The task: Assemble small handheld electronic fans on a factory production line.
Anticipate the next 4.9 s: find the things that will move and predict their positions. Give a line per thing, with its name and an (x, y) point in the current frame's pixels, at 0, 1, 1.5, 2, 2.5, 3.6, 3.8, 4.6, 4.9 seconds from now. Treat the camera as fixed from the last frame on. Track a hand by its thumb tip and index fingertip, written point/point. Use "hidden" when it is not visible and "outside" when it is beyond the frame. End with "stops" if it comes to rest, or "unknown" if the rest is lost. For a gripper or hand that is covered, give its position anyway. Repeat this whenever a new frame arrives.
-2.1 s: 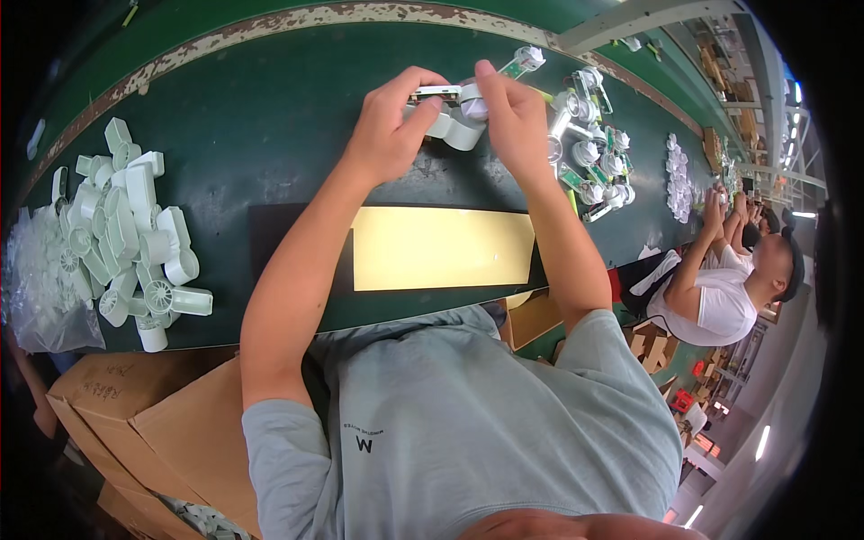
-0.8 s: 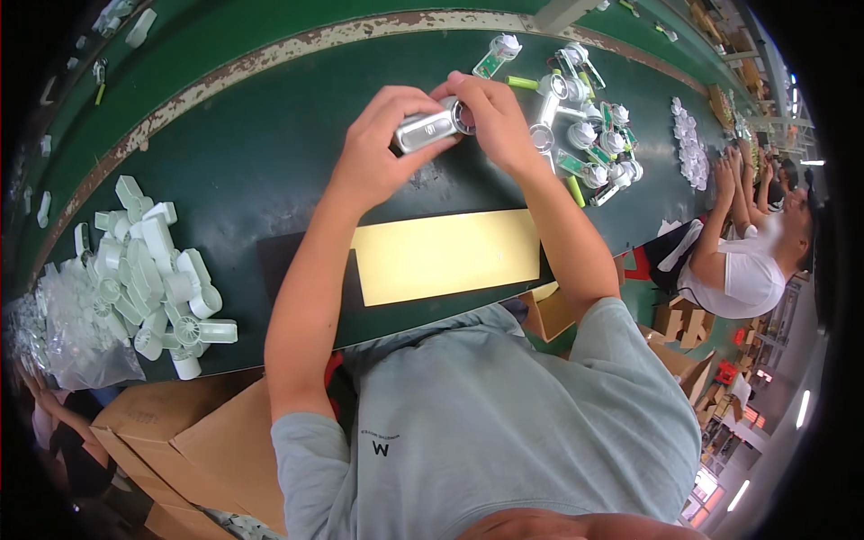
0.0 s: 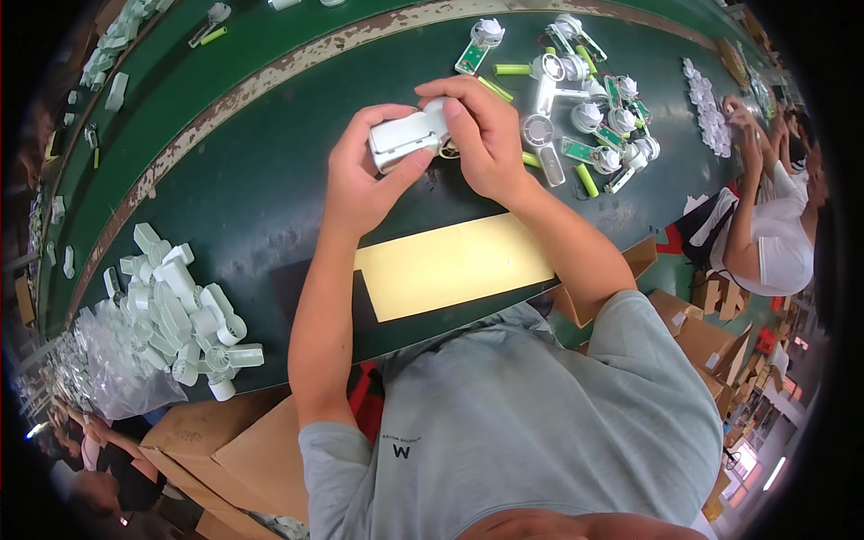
pale green handheld fan: (410, 134) (385, 170) (378, 180) (372, 165) (421, 152) (199, 24) stops
fan motor assembly with battery: hidden hidden hidden hidden hidden outside outside (440, 53) (426, 129)
left hand: (433, 156)/(411, 112) (438, 168)/(416, 127) (425, 168)/(409, 148) (390, 124)/(410, 162) (461, 178)/(442, 133) (321, 113)/(294, 95) (348, 107)/(338, 89) (206, 237)/(177, 209) (181, 244)/(163, 220)
right hand: (454, 97)/(429, 98) (457, 80)/(436, 114) (479, 100)/(433, 110) (456, 102)/(427, 88) (492, 93)/(454, 122) (349, 10)/(350, 26) outside (447, 69)/(441, 41) (424, 128)/(415, 97)

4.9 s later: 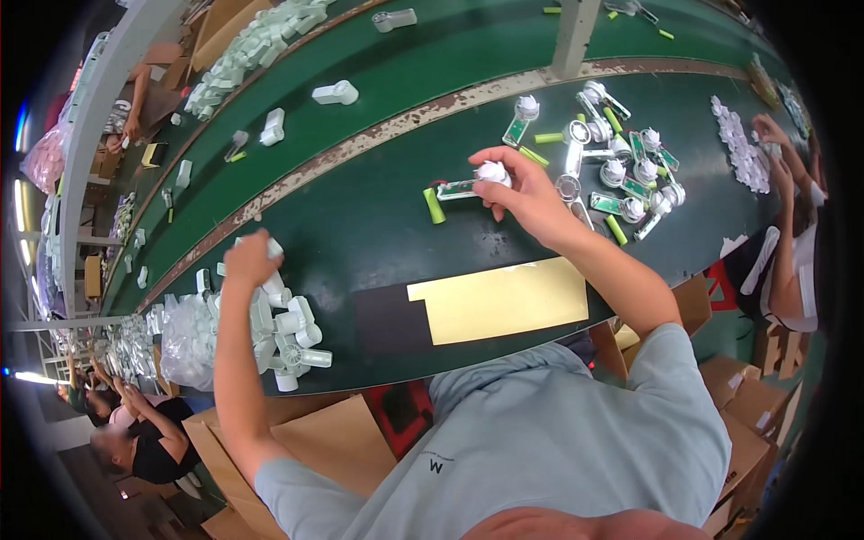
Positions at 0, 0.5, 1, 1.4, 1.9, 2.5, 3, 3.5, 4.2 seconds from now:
fan motor assembly with battery: (470, 186) (469, 179) (478, 169) (463, 177) (471, 179) (469, 186) (489, 163) (485, 157) (365, 168)
pale green fan casing: (267, 248) (427, 173) (440, 168) (445, 169) (445, 167) (448, 167) (457, 174) (477, 187) (413, 148)
left hand: (277, 262)/(265, 240) (405, 182)/(402, 174) (438, 175)/(436, 165) (422, 169)/(452, 159) (432, 174)/(447, 154) (458, 187)/(445, 153) (449, 176)/(469, 165) (475, 194)/(479, 165) (418, 153)/(439, 167)
right hand: (476, 188)/(471, 164) (497, 189)/(485, 161) (516, 178)/(506, 146) (498, 188)/(492, 154) (503, 178)/(500, 161) (502, 176)/(494, 175) (506, 184)/(516, 165) (510, 166)/(503, 148) (441, 317)/(434, 299)

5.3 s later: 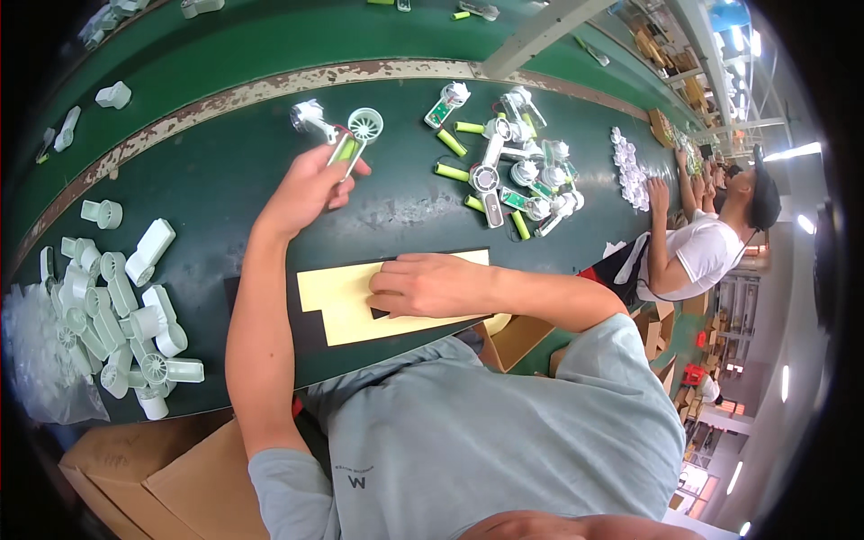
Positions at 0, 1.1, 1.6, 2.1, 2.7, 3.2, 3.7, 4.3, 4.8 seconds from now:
fan motor assembly with battery: (315, 121) (339, 116) (343, 132) (348, 163) (369, 167) (372, 168) (372, 162) stops
pale green fan casing: (354, 140) (357, 165) (361, 159) (354, 189) (364, 184) (364, 179) (376, 182) stops
black foam pad: (379, 309) (347, 163) hidden hidden hidden hidden hidden hidden hidden
left hand: (351, 160)/(360, 172) (355, 166)/(372, 168) (340, 168)/(355, 177) (340, 183)/(358, 197) (365, 206)/(360, 184) (369, 189)/(361, 176) (380, 188)/(368, 177) stops
right hand: (399, 318)/(377, 300) (370, 159)/(364, 151) (406, 107)/(396, 88) (381, 154)/(347, 165) (387, 169)/(390, 152) (390, 166)/(393, 148) (407, 149)/(395, 140) (412, 138)/(399, 137) (404, 147)/(393, 140)

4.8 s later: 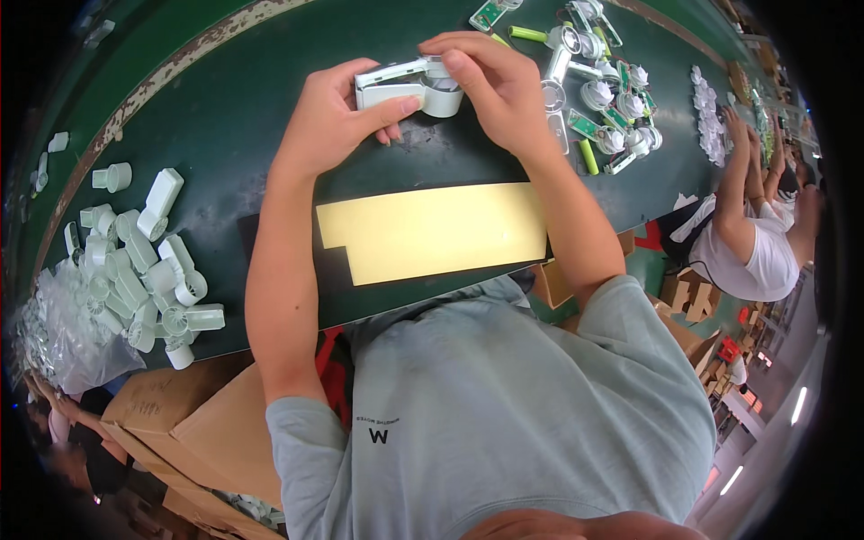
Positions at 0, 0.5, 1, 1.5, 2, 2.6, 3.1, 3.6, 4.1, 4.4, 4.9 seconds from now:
fan motor assembly with battery: (405, 72) (411, 71) (427, 94) (425, 100) (451, 112) hidden hidden hidden (444, 76) hidden hidden
pale green fan casing: (409, 97) (410, 85) (422, 102) (415, 107) (446, 95) (459, 105) (467, 111) (456, 101) (442, 97) (457, 106) (477, 117)
left hand: (415, 103)/(403, 92) (413, 97)/(408, 66) (443, 120)/(419, 73) (447, 108)/(422, 76) (457, 123)/(443, 78) (465, 136)/(455, 81) (455, 151)/(418, 114) (456, 129)/(412, 122) (450, 105)/(442, 79) (463, 131)/(446, 76) (468, 140)/(458, 101)
right hand: (446, 58)/(432, 50) (455, 61)/(436, 41) (474, 52)/(435, 66) (462, 55)/(422, 80) (503, 47)/(460, 66) (521, 65)/(476, 74) (534, 70)/(484, 76) (517, 46)/(458, 67) (488, 40)/(460, 60) (524, 61)/(475, 68) (535, 74)/(479, 79)

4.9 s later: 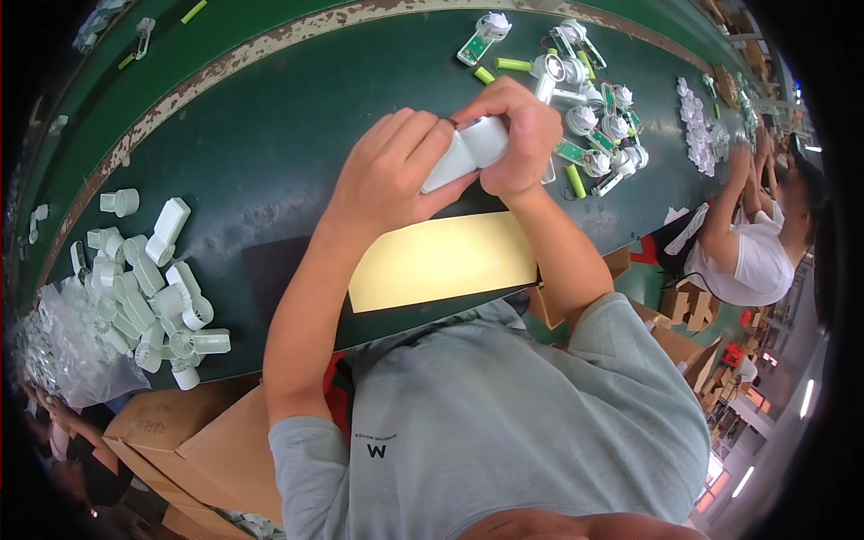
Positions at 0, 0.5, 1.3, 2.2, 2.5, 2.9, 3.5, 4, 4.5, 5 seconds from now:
pale green fan casing: (463, 153) (467, 155) (416, 95) hidden hidden hidden (281, 4) stops
fan motor assembly with battery: hidden hidden (149, 28) (172, 18) (176, 32) (96, 131) (412, 125) (420, 119) (435, 100) (386, 102)
pale green fan casing: (167, 229) (167, 229) (167, 229) (167, 229) (167, 229) (167, 229) (166, 253) (185, 166) (319, 80) (362, 95)
left hand: (457, 172)/(446, 137) (461, 169)/(439, 128) (430, 128)/(400, 90) (404, 76)/(382, 50) (389, 77)/(371, 62) (348, 65)/(307, 38) (217, 189)/(175, 168) (215, 166)/(187, 162) (339, 46)/(328, 26) (361, 72)/(368, 95)
right hand: (515, 109)/(464, 115) (534, 116)/(480, 118) (445, 62)/(427, 52) (202, 11)/outside (197, 32)/(200, 13) (212, 49)/(217, 50) (430, 109)/(422, 84) (437, 129)/(424, 91) (491, 101)/(470, 60) (467, 132)/(473, 72)

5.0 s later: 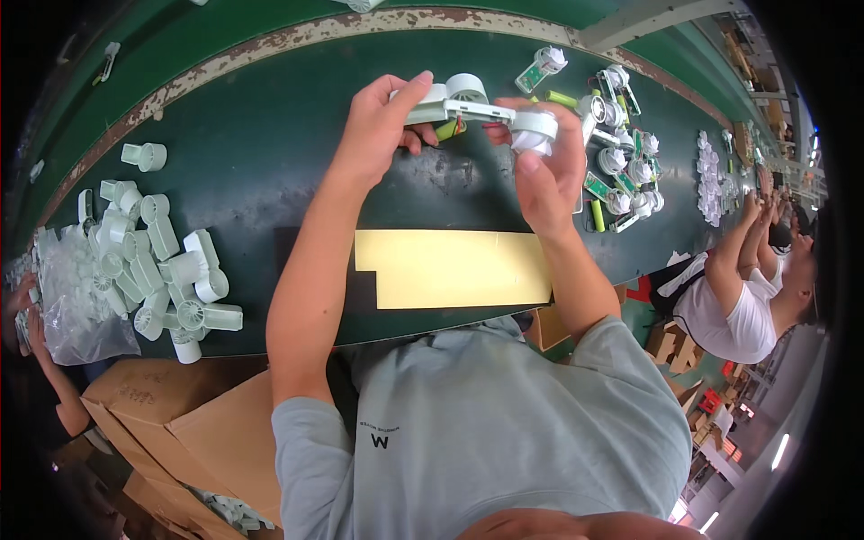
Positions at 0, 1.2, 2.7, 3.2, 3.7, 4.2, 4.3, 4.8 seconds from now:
fan motor assembly with battery: (497, 119) (524, 104) (401, 114) (402, 112) (459, 127) (457, 134) (456, 132) (471, 116)
pale green fan casing: (440, 100) (468, 137) (420, 92) (449, 125) (474, 154) (460, 165) stops
black foam pad: (366, 281) (366, 281) (366, 281) (427, 272) (449, 265) (459, 163) (455, 162) hidden
left hand: (427, 76)/(425, 98) (446, 94)/(472, 138) (443, 68)/(459, 85) (467, 107)/(477, 101) (474, 143)/(483, 138) (450, 155)/(487, 141) (448, 154)/(486, 141) (437, 157)/(460, 144)
right hand: (524, 154)/(536, 101) (504, 147)/(543, 103) (376, 282)/(372, 263) (447, 268)/(443, 252) (475, 259)/(466, 242) (486, 163)/(486, 151) (482, 158)/(482, 148) (489, 153)/(478, 144)

